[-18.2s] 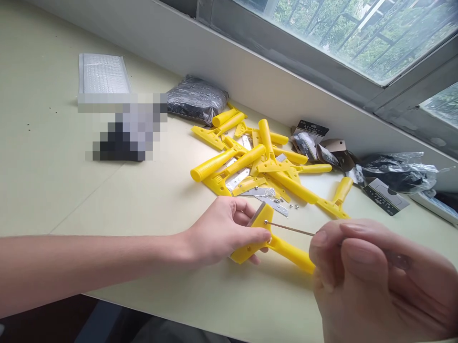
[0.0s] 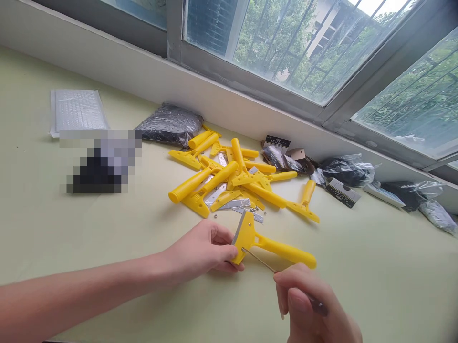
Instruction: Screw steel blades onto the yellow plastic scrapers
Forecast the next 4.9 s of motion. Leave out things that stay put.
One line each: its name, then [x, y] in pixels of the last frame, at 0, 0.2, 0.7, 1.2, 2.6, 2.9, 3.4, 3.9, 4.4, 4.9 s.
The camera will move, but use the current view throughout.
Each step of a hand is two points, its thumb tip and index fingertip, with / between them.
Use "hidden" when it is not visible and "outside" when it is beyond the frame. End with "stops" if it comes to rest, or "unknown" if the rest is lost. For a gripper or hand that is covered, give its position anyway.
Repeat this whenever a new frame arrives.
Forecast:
yellow plastic scraper with steel blade: [258, 241] [257, 239] [260, 240] [261, 240] [256, 238] [254, 234] [254, 235] [251, 238] stops
small screwdriver with clear and red handle: hidden hidden hidden [346, 307] [294, 260] [268, 261] [277, 254] [282, 250] [281, 254] [278, 249]
left hand: [247, 256]/[247, 260] [256, 267]/[249, 256] [257, 265]/[249, 257] [253, 256]/[247, 254] [247, 260]/[253, 255] [249, 262]/[255, 259] [248, 260]/[255, 256] [252, 265]/[244, 259] [256, 262]/[247, 260] [250, 264]/[247, 260]

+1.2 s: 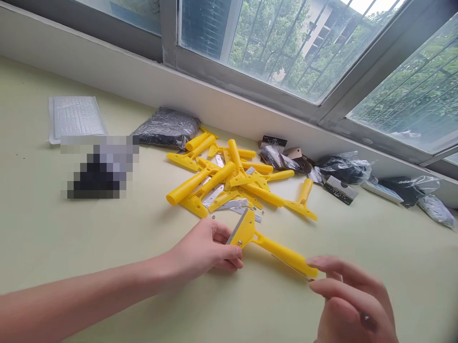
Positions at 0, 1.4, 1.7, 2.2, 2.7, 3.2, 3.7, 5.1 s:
yellow plastic scraper with steel blade: [257, 238] [252, 237] [250, 233] [250, 234] [247, 237] [247, 238] [245, 236] [250, 241]
small screwdriver with clear and red handle: [336, 299] [289, 257] [264, 259] [272, 252] [275, 247] [274, 251] [270, 246] [263, 249]
right hand: [332, 292]/[312, 288] [253, 257]/[243, 250] [248, 252]/[244, 257] [249, 250]/[252, 250] [297, 241]/[277, 248] [306, 249]/[283, 257] [294, 249]/[261, 233] [274, 250]/[282, 227]

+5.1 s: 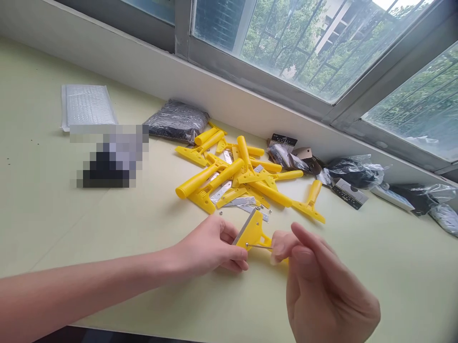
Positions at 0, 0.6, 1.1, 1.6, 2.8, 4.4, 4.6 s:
small screwdriver with clear and red handle: [281, 250] [275, 252] [280, 246] [276, 258] [277, 247] [267, 252] [271, 258]
left hand: [257, 258]/[252, 256] [255, 260]/[251, 257] [255, 258]/[250, 257] [255, 259]/[250, 258] [253, 261]/[252, 257] [252, 245]/[241, 243] [249, 244]/[243, 243]
right hand: [291, 250]/[304, 229] [281, 253]/[284, 231] [273, 243]/[294, 234] [272, 255]/[289, 262] [284, 247]/[292, 233] [294, 278]/[273, 256] [288, 263]/[279, 257]

